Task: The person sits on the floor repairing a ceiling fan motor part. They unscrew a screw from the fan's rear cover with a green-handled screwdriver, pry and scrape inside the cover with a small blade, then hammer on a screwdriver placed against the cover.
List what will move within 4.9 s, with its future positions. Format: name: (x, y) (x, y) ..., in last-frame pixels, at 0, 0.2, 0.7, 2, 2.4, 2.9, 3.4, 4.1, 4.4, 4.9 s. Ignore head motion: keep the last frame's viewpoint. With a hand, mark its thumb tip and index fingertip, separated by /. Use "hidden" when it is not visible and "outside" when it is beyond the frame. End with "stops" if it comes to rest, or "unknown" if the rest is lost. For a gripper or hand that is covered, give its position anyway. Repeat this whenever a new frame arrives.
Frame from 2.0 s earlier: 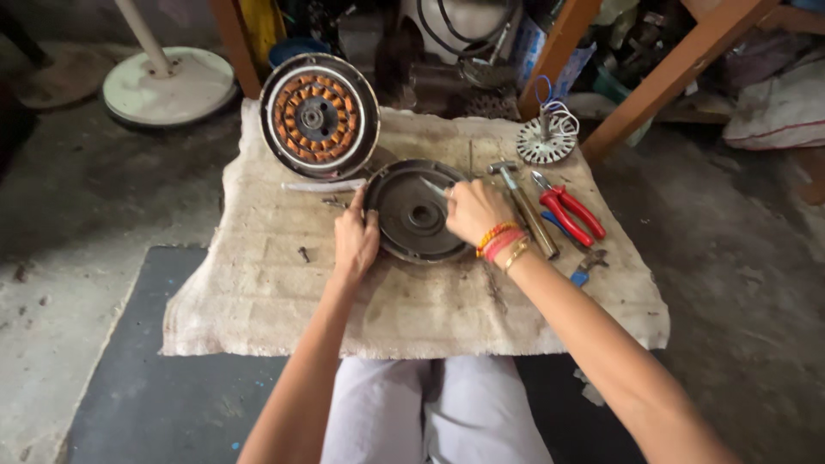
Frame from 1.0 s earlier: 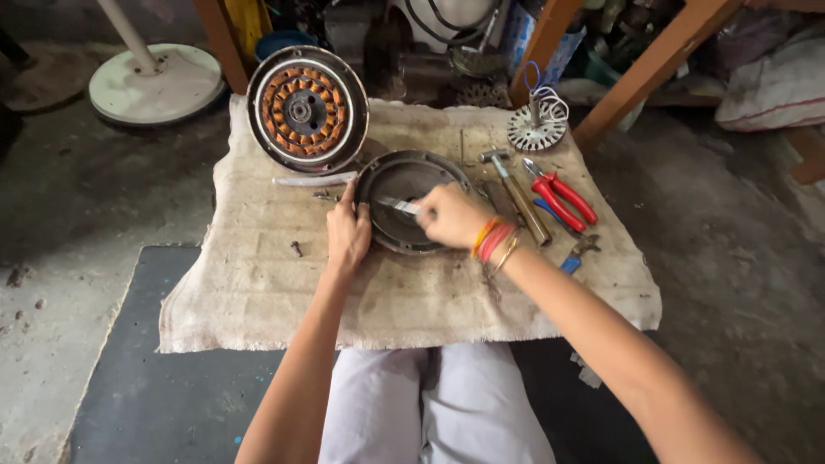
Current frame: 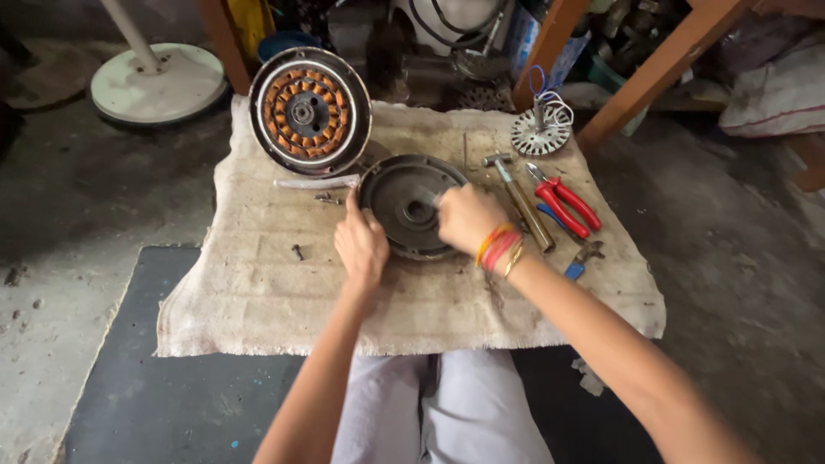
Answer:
green-handled screwdriver: (456, 210) (463, 199) (448, 210) (441, 207) (448, 208) (445, 210) (456, 216) (442, 198) (447, 208) (441, 208)
left hand: (364, 211)/(349, 185) (385, 229)/(345, 205) (370, 197)/(362, 187) (372, 201)/(368, 184) (373, 202)/(367, 184) (377, 211)/(364, 194) (374, 191)/(366, 179) (371, 207)/(366, 184) stops

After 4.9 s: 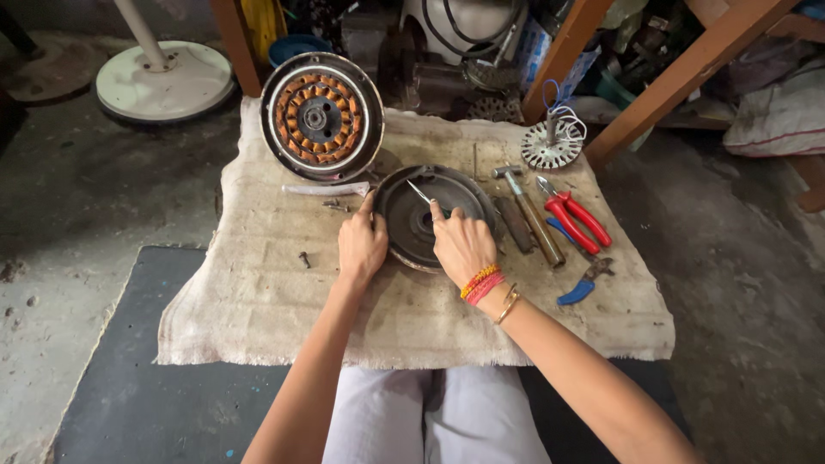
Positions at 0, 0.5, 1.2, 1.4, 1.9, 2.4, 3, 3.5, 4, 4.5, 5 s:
green-handled screwdriver: (446, 217) (460, 206) (467, 200) (457, 213) (450, 212) (444, 216) (456, 217) (456, 213) (456, 210) (455, 213) (442, 222)
right hand: (448, 228)/(438, 202) (449, 207)/(440, 199) (452, 205)/(449, 193) (447, 212)/(444, 201) (448, 214)/(446, 195) (431, 210)/(430, 198) (438, 205)/(437, 197) (451, 212)/(451, 205) (444, 211)/(445, 201) (454, 216)/(451, 199) (437, 223)/(437, 217)

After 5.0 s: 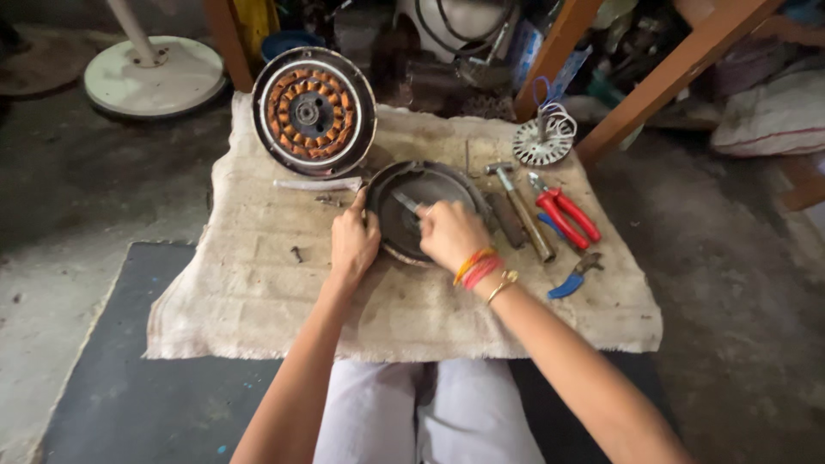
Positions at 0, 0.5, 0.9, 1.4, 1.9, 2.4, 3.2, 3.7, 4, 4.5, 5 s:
round dark metal fan cover: (421, 214) (423, 213) (420, 213) (415, 213) (416, 215) (416, 214) (415, 215) (434, 150) (422, 160) (422, 138) (414, 213)
green-handled screwdriver: (434, 219) (450, 211) (433, 225) (450, 223) (461, 210) (450, 227) (428, 226) (564, 175) (547, 187) (569, 184) (544, 215)
left hand: (368, 211)/(363, 186) (368, 211)/(363, 186) (368, 211)/(362, 187) (362, 216)/(347, 214) (361, 209)/(356, 184) (361, 207)/(356, 184) (376, 206)/(363, 199) (423, 152)/(437, 127) (408, 155)/(418, 143) (424, 106)/(434, 79) (371, 192)/(356, 182)
right hand: (430, 220)/(430, 214) (431, 223)/(424, 224) (430, 221)/(424, 210) (436, 224)/(435, 218) (439, 233)/(436, 235) (432, 213)/(435, 216) (436, 227)/(430, 216) (561, 188)/(566, 168) (548, 198)/(550, 177) (567, 199)/(574, 177) (535, 212)/(530, 187)

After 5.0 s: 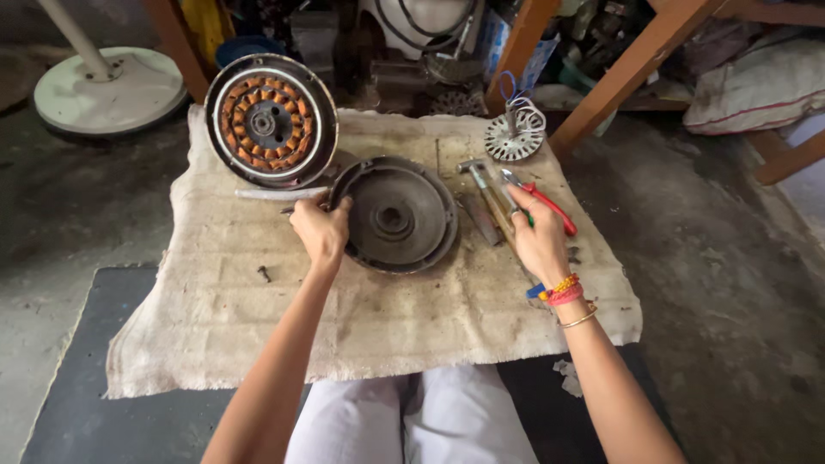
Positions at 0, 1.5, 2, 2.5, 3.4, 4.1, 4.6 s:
round dark metal fan cover: (393, 215) (396, 205) (389, 209) (392, 204) (395, 193) stops
green-handled screwdriver: (522, 209) (507, 216) (498, 208) (502, 220) (500, 234) (493, 214) (479, 222)
left hand: (346, 197)/(331, 187) (369, 233)/(346, 207) (364, 234)/(338, 209) (397, 252)/(396, 228) (390, 243)/(385, 213) (386, 242)/(382, 220) (389, 241)/(378, 209)
right hand: (514, 207)/(507, 181) (467, 225)/(473, 226) (467, 216)/(471, 218) (466, 227)/(473, 231) (457, 235)/(468, 234) (461, 229)/(462, 228) (449, 230)/(453, 232)

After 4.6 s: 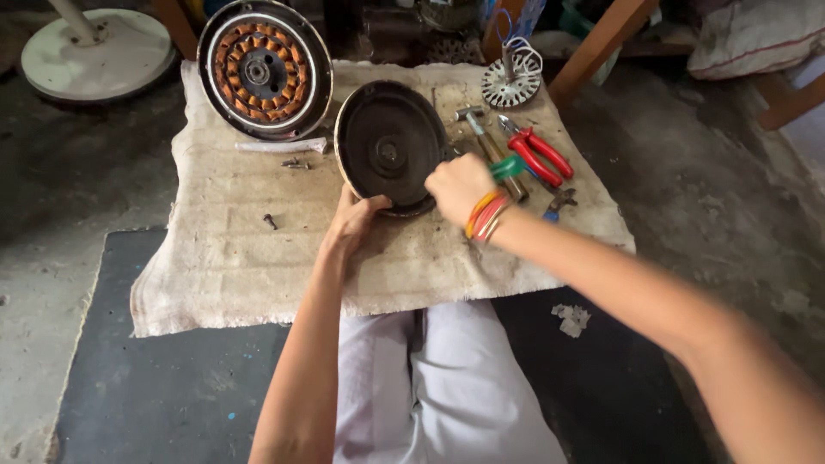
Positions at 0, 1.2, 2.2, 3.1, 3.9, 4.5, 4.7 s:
green-handled screwdriver: (478, 177) (497, 186) (487, 169) (442, 199) (472, 199) (482, 186) (477, 188)
left hand: (389, 199)/(378, 168) (391, 203)/(389, 176) (365, 171)/(377, 169) (367, 194)/(357, 162) (379, 199)/(364, 149) stops
right hand: (449, 186)/(453, 188) (460, 197)/(470, 199) (470, 159)/(466, 145) (417, 200)/(412, 191) (440, 203)/(450, 211) (450, 194)/(447, 198) (448, 197)/(438, 200)

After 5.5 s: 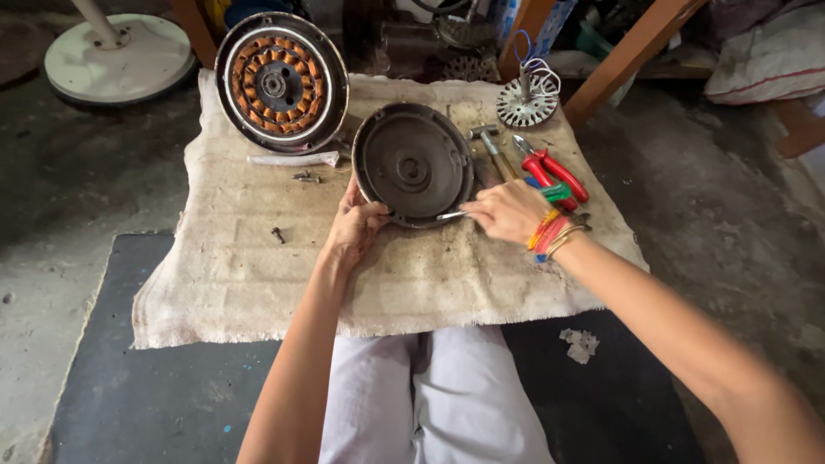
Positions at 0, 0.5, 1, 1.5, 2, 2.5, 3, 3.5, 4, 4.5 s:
green-handled screwdriver: (504, 204) (484, 209) (474, 210) (505, 205) (470, 211) (476, 212) (493, 214) (475, 214) (472, 211) (504, 204)
right hand: (461, 214)/(456, 219) (457, 214)/(450, 216) (454, 215)/(445, 214) (455, 220)/(450, 219) (452, 217)/(442, 216) (456, 223)/(441, 215) (451, 224)/(447, 223) (448, 220)/(447, 221) (444, 214)/(438, 214) (462, 214)/(470, 223)

